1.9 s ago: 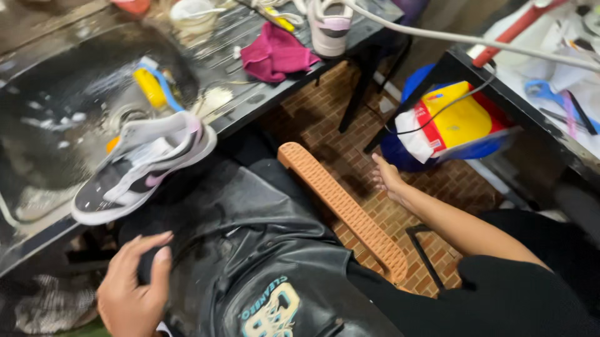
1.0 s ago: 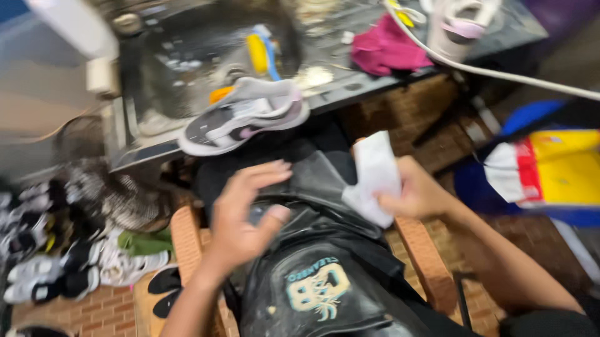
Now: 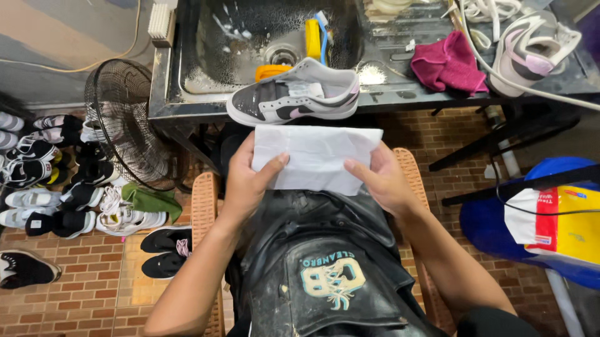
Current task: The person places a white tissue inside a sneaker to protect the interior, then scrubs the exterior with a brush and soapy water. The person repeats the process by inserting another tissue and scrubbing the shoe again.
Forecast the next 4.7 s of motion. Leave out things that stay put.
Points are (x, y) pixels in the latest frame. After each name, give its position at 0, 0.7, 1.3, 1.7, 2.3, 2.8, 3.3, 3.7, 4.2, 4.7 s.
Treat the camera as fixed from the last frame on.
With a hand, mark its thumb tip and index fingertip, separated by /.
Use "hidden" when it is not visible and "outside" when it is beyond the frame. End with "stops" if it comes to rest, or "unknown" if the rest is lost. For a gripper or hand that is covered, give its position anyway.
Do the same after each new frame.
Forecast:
white tissue: (315, 158) (303, 172) (353, 197) (324, 162) (348, 98) (343, 78) (340, 86) (335, 80) (327, 78) (324, 83)
left hand: (290, 160)/(280, 144) (279, 165)/(272, 161) (290, 197)/(297, 146) (318, 158)/(314, 152) (293, 119)/(283, 124) (297, 112)/(289, 67) (298, 114)/(297, 74) (300, 110)/(270, 72) (287, 108)/(262, 117) (300, 113)/(293, 100)
right hand: (347, 169)/(351, 141) (341, 167)/(345, 142) (349, 183)/(347, 186) (410, 158)/(334, 131) (403, 112)/(424, 116) (399, 84)/(402, 63) (371, 103)/(394, 68) (366, 91)/(389, 57) (361, 86)/(383, 92) (361, 87)/(358, 68)

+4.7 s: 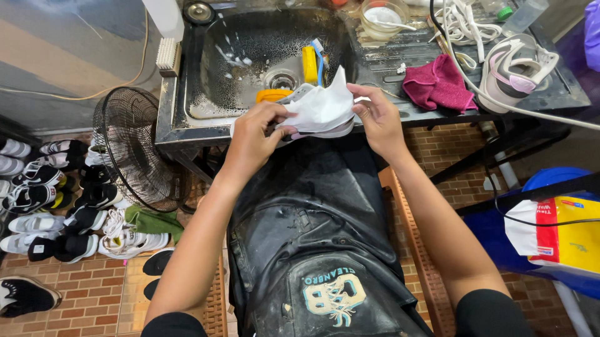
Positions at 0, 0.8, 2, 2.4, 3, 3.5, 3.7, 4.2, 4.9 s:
white tissue: (321, 106) (322, 118) (338, 113) (329, 114) (323, 119) (313, 120) (313, 119) (306, 119) (321, 117)
left hand: (298, 133)/(291, 122) (294, 139)/(318, 106) (313, 140)/(333, 130) (310, 133)/(323, 129) (302, 138)/(320, 119) (298, 141)/(305, 125) (295, 137)/(301, 126) (297, 130)/(293, 125) (292, 133)/(290, 115)
right hand: (354, 108)/(352, 91) (350, 118)/(339, 125) (353, 102)/(355, 95) (341, 129)/(334, 108) (335, 137)/(336, 120) (328, 141)/(336, 123) (321, 150)/(331, 119) (313, 142)/(329, 124) (338, 143)/(352, 93)

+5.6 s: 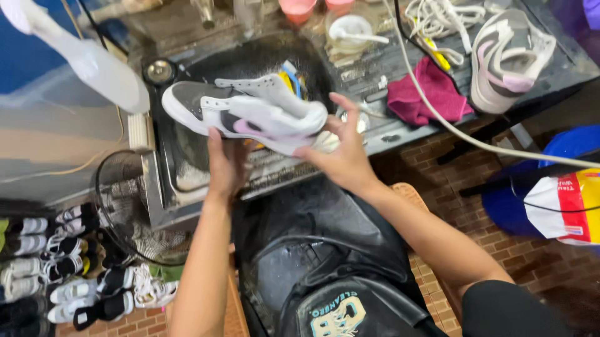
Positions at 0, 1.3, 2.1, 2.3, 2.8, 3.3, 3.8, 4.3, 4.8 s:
white and dark grey sneaker with pink swoosh: (246, 114) (246, 88) (246, 87) (251, 93) (253, 97) (254, 98) (251, 94) (242, 88) (247, 91)
white toothbrush: (364, 37) (300, 82) (317, 59) (292, 84) (355, 30) (294, 108) (286, 90) (352, 33) (289, 108)
left hand: (212, 131)/(232, 109) (228, 64)/(258, 83) (224, 64)/(230, 86) (231, 73)/(240, 87) (231, 80)/(240, 93) (229, 83)/(240, 94) (231, 75)/(242, 87) (220, 64)/(246, 80) (224, 67)/(253, 83)
right hand: (297, 161)/(334, 102) (310, 76)/(306, 79) (330, 55)/(322, 56) (304, 75)/(297, 77) (361, 27)/(357, 23) (302, 92)/(291, 92) (292, 76)/(285, 80) (363, 30)/(358, 30) (296, 88)/(288, 88)

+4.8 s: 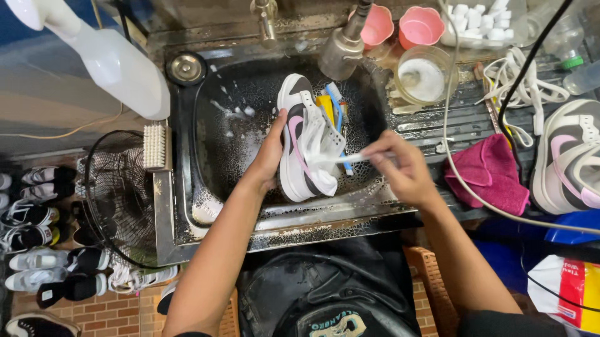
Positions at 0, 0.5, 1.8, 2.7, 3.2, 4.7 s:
white and dark grey sneaker with pink swoosh: (307, 139) (304, 137) (302, 138) (287, 126) (278, 125) (270, 124)
white toothbrush: (345, 159) (336, 165) (337, 164) (430, 86) (337, 127) (323, 138)
left hand: (289, 108)/(308, 120) (293, 106)/(300, 113) (289, 112)/(301, 120) (250, 118)/(290, 115) (242, 115)/(278, 110) (236, 118)/(266, 105)
right hand: (372, 158)/(363, 156) (364, 153)/(351, 161) (369, 157)/(359, 159) (442, 105)/(443, 99) (363, 155)/(353, 150) (348, 175)/(340, 164)

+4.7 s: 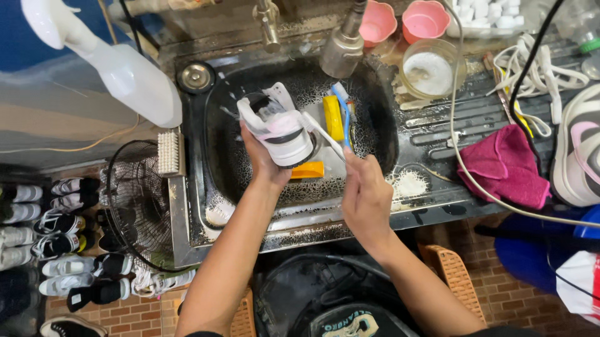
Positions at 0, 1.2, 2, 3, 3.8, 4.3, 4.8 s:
white and dark grey sneaker with pink swoosh: (276, 126) (243, 128) (251, 132) (250, 131) (245, 128) (253, 130) (249, 123)
white toothbrush: (327, 138) (333, 170) (297, 172) (328, 162) (345, 158) (324, 168) (391, 116)
left hand: (242, 123)/(272, 109) (198, 153)/(240, 96) (204, 154)/(253, 101) (204, 155)/(245, 99) (204, 160)/(239, 99) (213, 163)/(255, 103) (213, 150)/(247, 102)
right hand: (353, 173)/(345, 163) (361, 194)/(352, 182) (324, 195)/(311, 179) (361, 184)/(353, 175) (376, 183)/(366, 173) (345, 188)/(339, 179) (435, 140)/(420, 132)

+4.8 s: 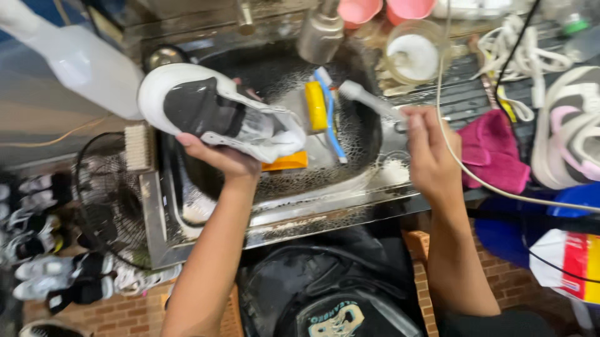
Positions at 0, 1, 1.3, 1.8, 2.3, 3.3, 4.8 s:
white and dark grey sneaker with pink swoosh: (220, 112) (235, 110) (236, 110) (237, 114) (232, 110) (223, 108) (221, 117)
white toothbrush: (373, 103) (316, 144) (314, 145) (313, 151) (338, 129) (317, 139) (320, 158)
left hand: (181, 143)/(218, 89) (204, 134)/(214, 102) (206, 134)/(216, 101) (207, 135)/(220, 97) (202, 134)/(210, 99) (173, 128)/(206, 95) (172, 150)/(231, 89)
right hand: (418, 128)/(403, 119) (345, 159)/(331, 155) (336, 161)/(329, 156) (330, 163)/(324, 160) (373, 142)/(362, 135) (350, 167)/(337, 158) (345, 186)/(338, 176)

